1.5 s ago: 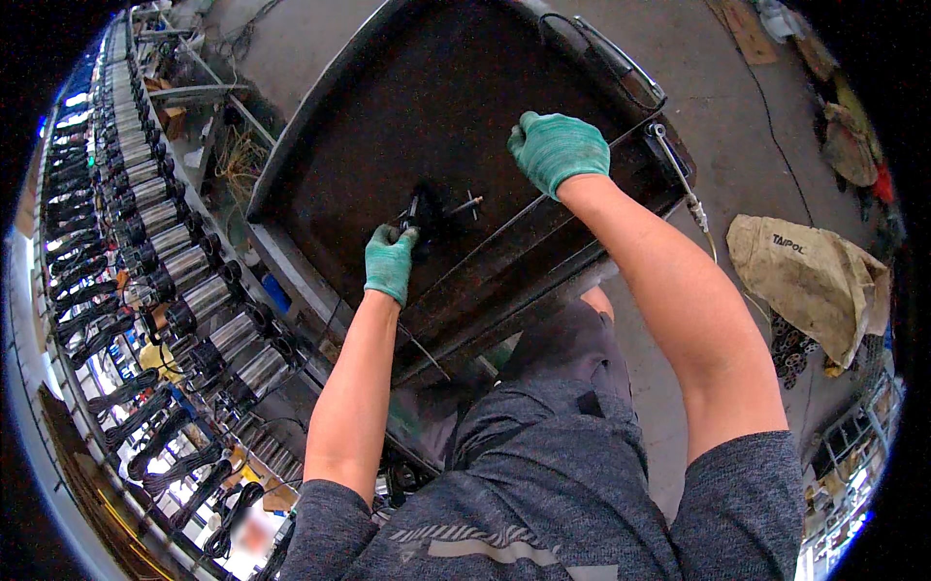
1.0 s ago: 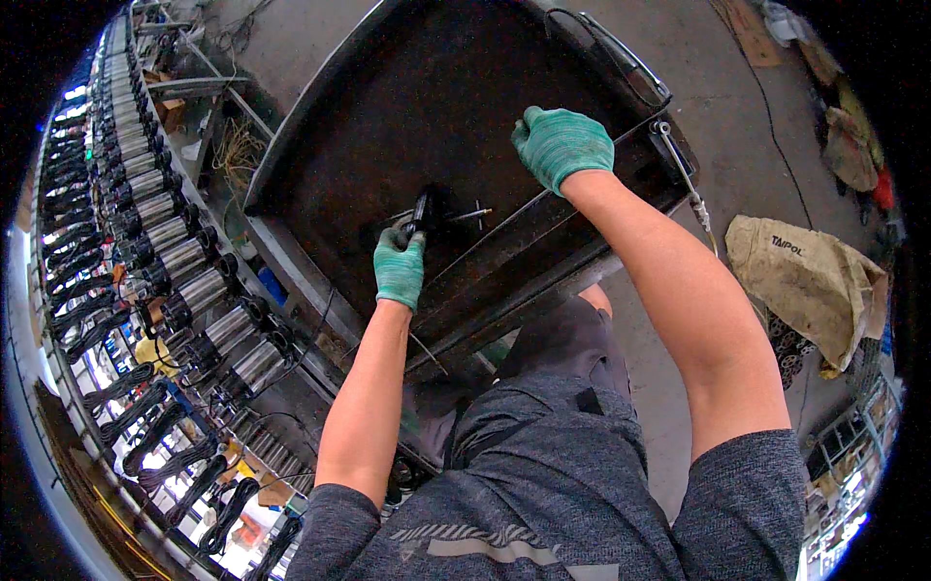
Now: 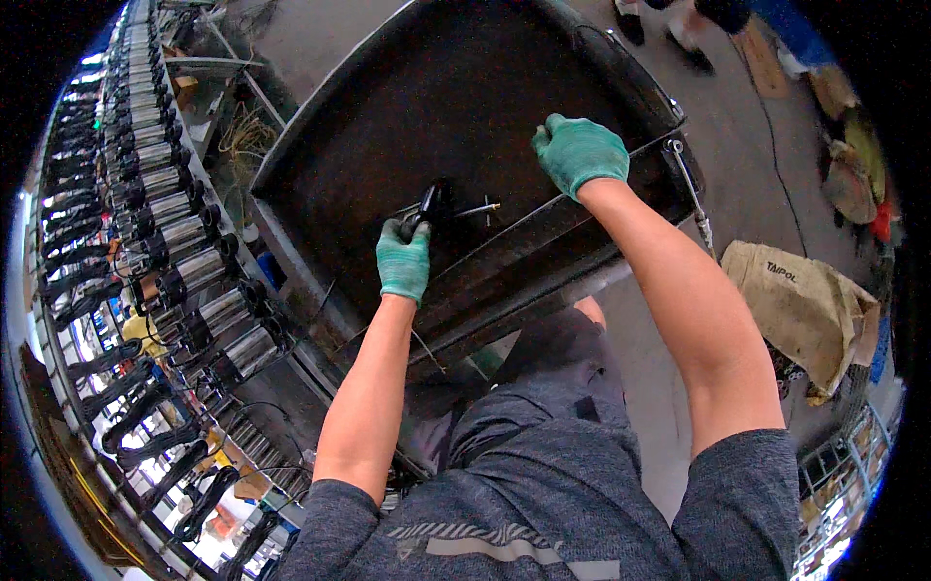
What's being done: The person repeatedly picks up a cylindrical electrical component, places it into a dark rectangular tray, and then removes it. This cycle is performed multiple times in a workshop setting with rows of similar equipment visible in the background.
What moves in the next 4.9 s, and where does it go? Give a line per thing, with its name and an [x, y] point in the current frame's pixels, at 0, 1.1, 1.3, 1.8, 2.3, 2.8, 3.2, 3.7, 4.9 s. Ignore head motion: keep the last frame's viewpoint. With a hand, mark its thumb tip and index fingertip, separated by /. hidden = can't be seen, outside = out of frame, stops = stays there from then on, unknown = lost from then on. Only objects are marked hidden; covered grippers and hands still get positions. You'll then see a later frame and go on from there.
steel and black cylindrical pump motor: [432, 205] [418, 347] [445, 328] [456, 319] [457, 306] [477, 299] [479, 292] stops
short metal fitting with cross handle: [480, 209] [476, 357] [516, 317] [526, 319] stops
slim metal socket wrench: [429, 352] [429, 352] [429, 352] [429, 352] [372, 355] [405, 348] [403, 341] [396, 352] [406, 339]
left hand: [425, 225]/[415, 230] [435, 378]/[412, 386] [493, 341]/[469, 355] [451, 361]/[434, 351] [352, 369]/[342, 359] [382, 352]/[386, 344] [381, 341]/[386, 334] [395, 369]/[383, 355] [388, 346]/[393, 336]
right hand: [543, 128]/[555, 133] [543, 125]/[561, 127] [547, 124]/[563, 123] [543, 124]/[560, 124] [542, 112]/[556, 106] [480, 292]/[474, 270] [485, 280]/[481, 262] [489, 277]/[486, 261] [491, 275]/[485, 259]

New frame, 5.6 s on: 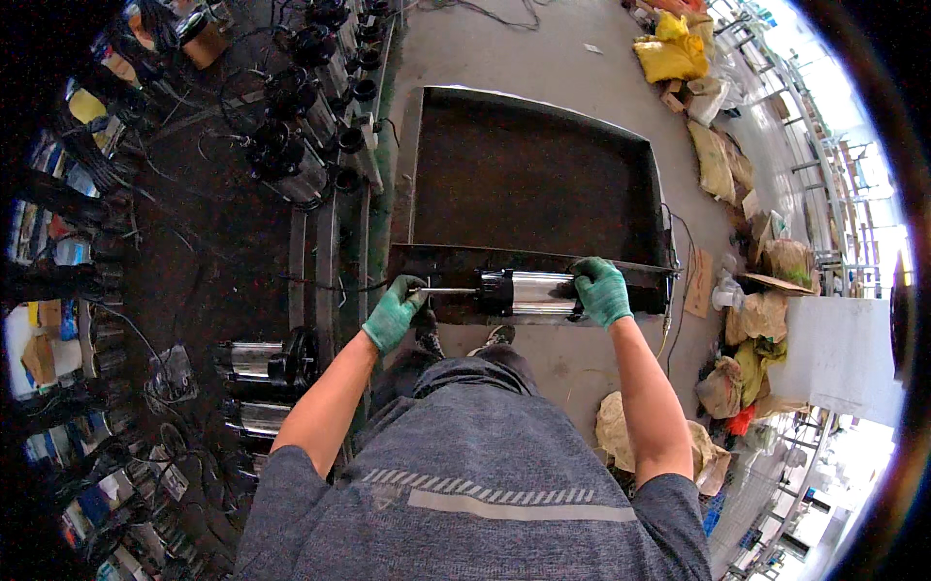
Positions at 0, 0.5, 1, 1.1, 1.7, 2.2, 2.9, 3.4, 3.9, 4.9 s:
steel and black cylindrical pump motor: [538, 293] [536, 293] [538, 294] [537, 292] [530, 292] [522, 287] [508, 285] stops
short metal fitting with cross handle: [611, 302] [611, 302] [611, 302] [611, 302] [611, 302] [611, 302] [596, 300] [583, 298] [599, 300] [627, 285]
slim metal socket wrench: [444, 290] [445, 290] [413, 267] [409, 266] [412, 261] [412, 261] hidden hidden hidden hidden
left hand: [424, 288]/[425, 285] [425, 284]/[422, 293] [386, 254]/[391, 275] [377, 248]/[385, 271] [358, 273]/[368, 268] [502, 314]/[489, 262] [498, 315]/[490, 261] [494, 314]/[485, 259] [496, 313]/[490, 261] [491, 284]/[484, 255]
right hand: [579, 276]/[577, 268] [578, 275]/[577, 267] [579, 277]/[577, 268] [579, 276]/[576, 267] [573, 275]/[572, 267] [605, 270]/[608, 268] [577, 299]/[579, 306] [578, 302]/[577, 294] [588, 282]/[570, 283] [622, 289]/[619, 285]

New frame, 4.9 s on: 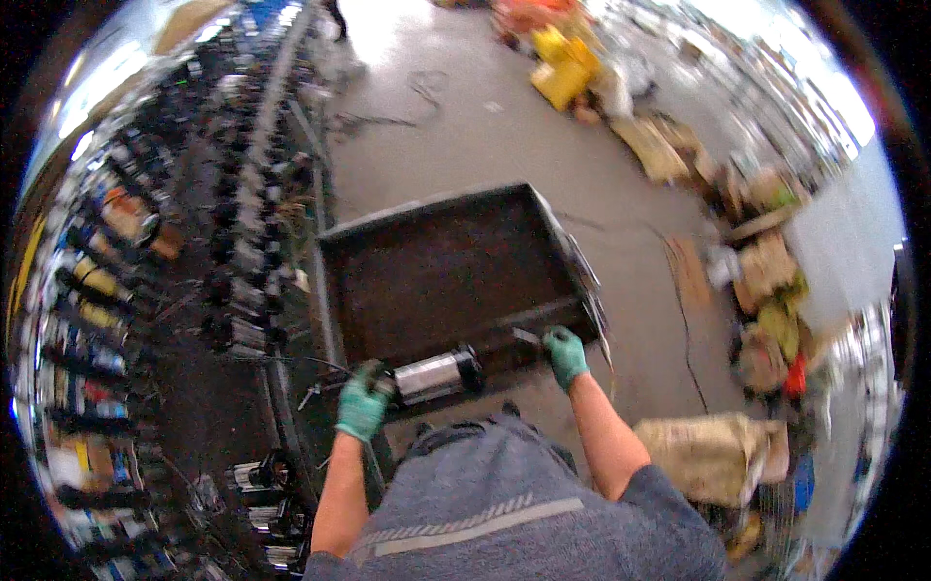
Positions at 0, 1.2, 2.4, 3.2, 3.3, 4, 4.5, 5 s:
steel and black cylindrical pump motor: [429, 378] [501, 353] [477, 357] [506, 344] [508, 349] [353, 394] [244, 427] [253, 425]
short metal fitting with cross handle: [527, 337] hidden hidden hidden hidden hidden hidden [314, 389]
left hand: [388, 384]/[379, 361] [351, 375]/[356, 370] [278, 383]/[287, 378] [311, 385]/[332, 378] [317, 376]/[338, 371] [211, 415]/[215, 414] [178, 433]/[178, 424] [210, 408]/[213, 405]
right hand: [549, 337]/[546, 334] [541, 354]/[540, 340] [539, 345]/[541, 336] [535, 350]/[532, 336] [537, 348]/[537, 333] [412, 364]/[401, 362] [261, 406]/[266, 402] [325, 390]/[329, 388]

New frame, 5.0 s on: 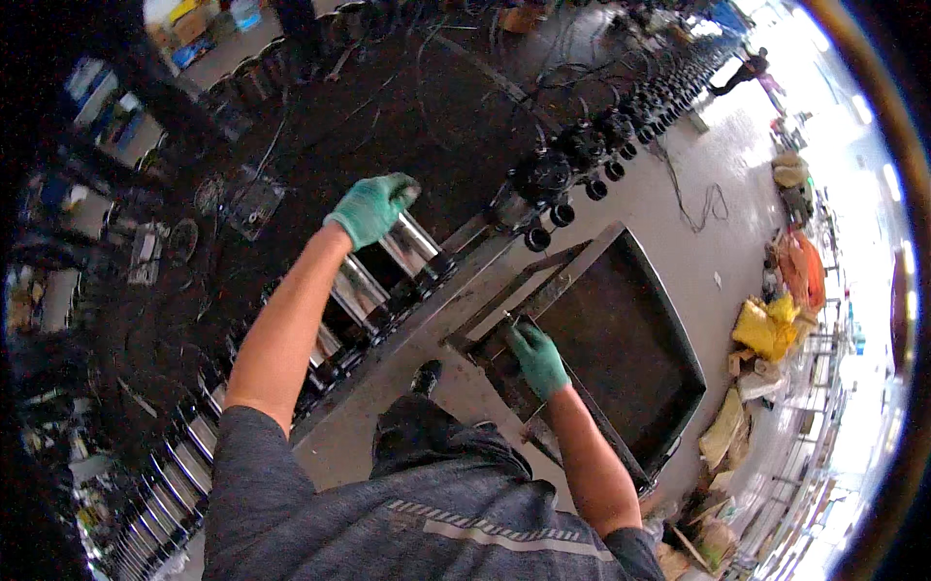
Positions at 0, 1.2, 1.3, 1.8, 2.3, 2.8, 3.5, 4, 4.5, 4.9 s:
steel and black cylindrical pump motor: [527, 190] [568, 426] [565, 439] [560, 419] [556, 413] [546, 402] stops
short metal fitting with cross handle: [511, 320] hidden hidden hidden hidden hidden [587, 456] [582, 453] [577, 446] [581, 455]
left hand: [416, 189]/[412, 184] [560, 367]/[548, 382] [531, 372]/[527, 380] [512, 356]/[490, 362] [536, 400]/[528, 372] [520, 398]/[516, 362] [532, 406]/[524, 365] stops
right hand: [514, 331]/[509, 326] [575, 458]/[580, 433] [584, 468]/[588, 449] [596, 447]/[605, 436] [602, 476]/[608, 473] [604, 493]/[607, 495] [593, 465]/[593, 459] [588, 459]/[587, 452] [592, 446]/[587, 444] [595, 458]/[580, 463]

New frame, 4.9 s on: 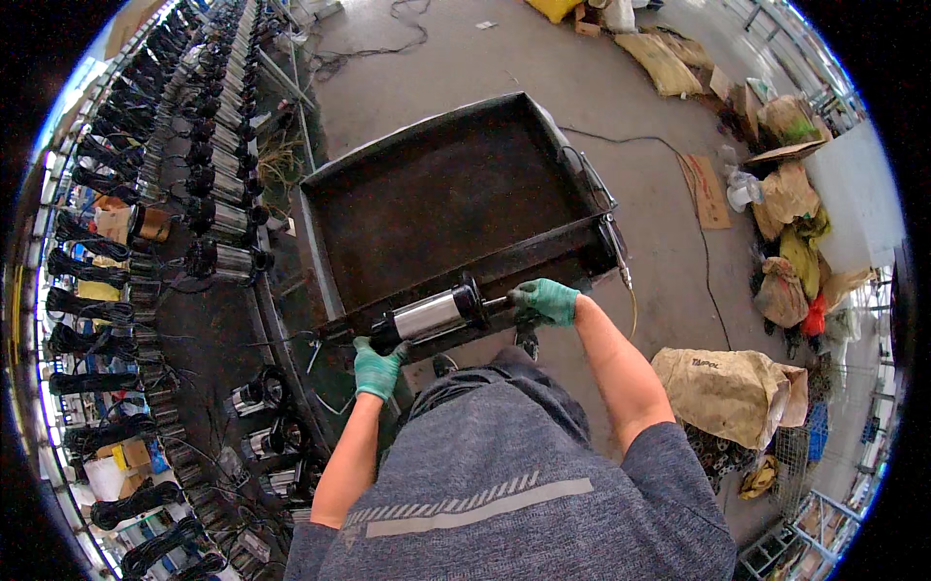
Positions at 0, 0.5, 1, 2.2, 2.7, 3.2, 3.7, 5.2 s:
metal air nozzle with yellow hose: [624, 270] [624, 270] [624, 270] [624, 270] [624, 270] [624, 270] [624, 270] [563, 342]
right hand: [511, 287]/[514, 304] [513, 269]/[506, 288] [512, 277]/[515, 284] [509, 279]/[508, 281] [513, 283]/[510, 289] [516, 302]/[506, 283] [510, 298]/[508, 283] [531, 272]/[526, 281]

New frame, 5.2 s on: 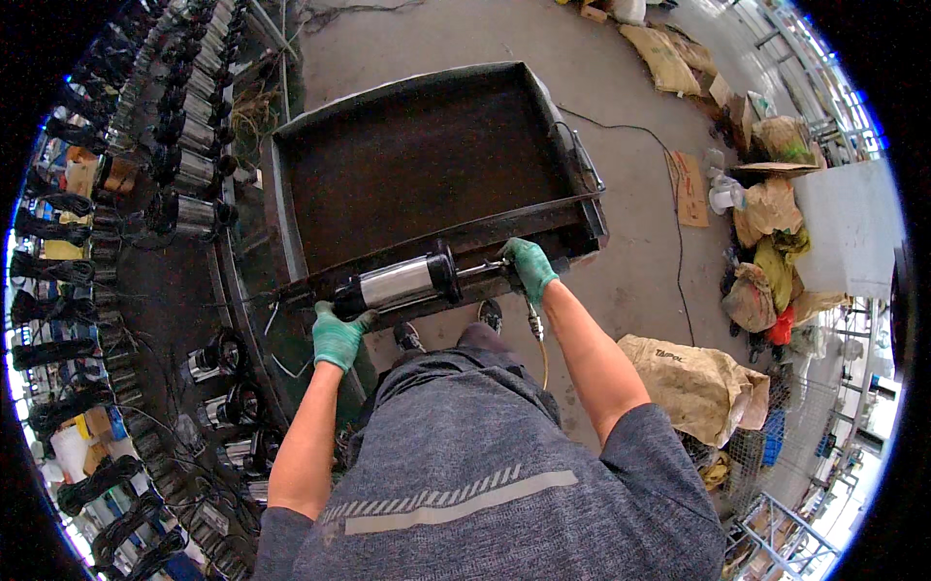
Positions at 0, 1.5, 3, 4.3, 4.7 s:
steel and black cylindrical pump motor: [396, 283] [405, 282] [417, 280] stops
slim metal socket wrench: [294, 299] [294, 299] [304, 304] [346, 307] [347, 306]
metal air nozzle with yellow hose: [535, 322] [604, 256] [531, 260] stops
left hand: [375, 315]/[331, 303] [379, 314]/[342, 303] [298, 304]/[295, 300] [339, 319]/[336, 301] [336, 317]/[336, 297]
right hand: [506, 246]/[500, 255] [590, 199]/[600, 196] [434, 234]/[448, 232] stops

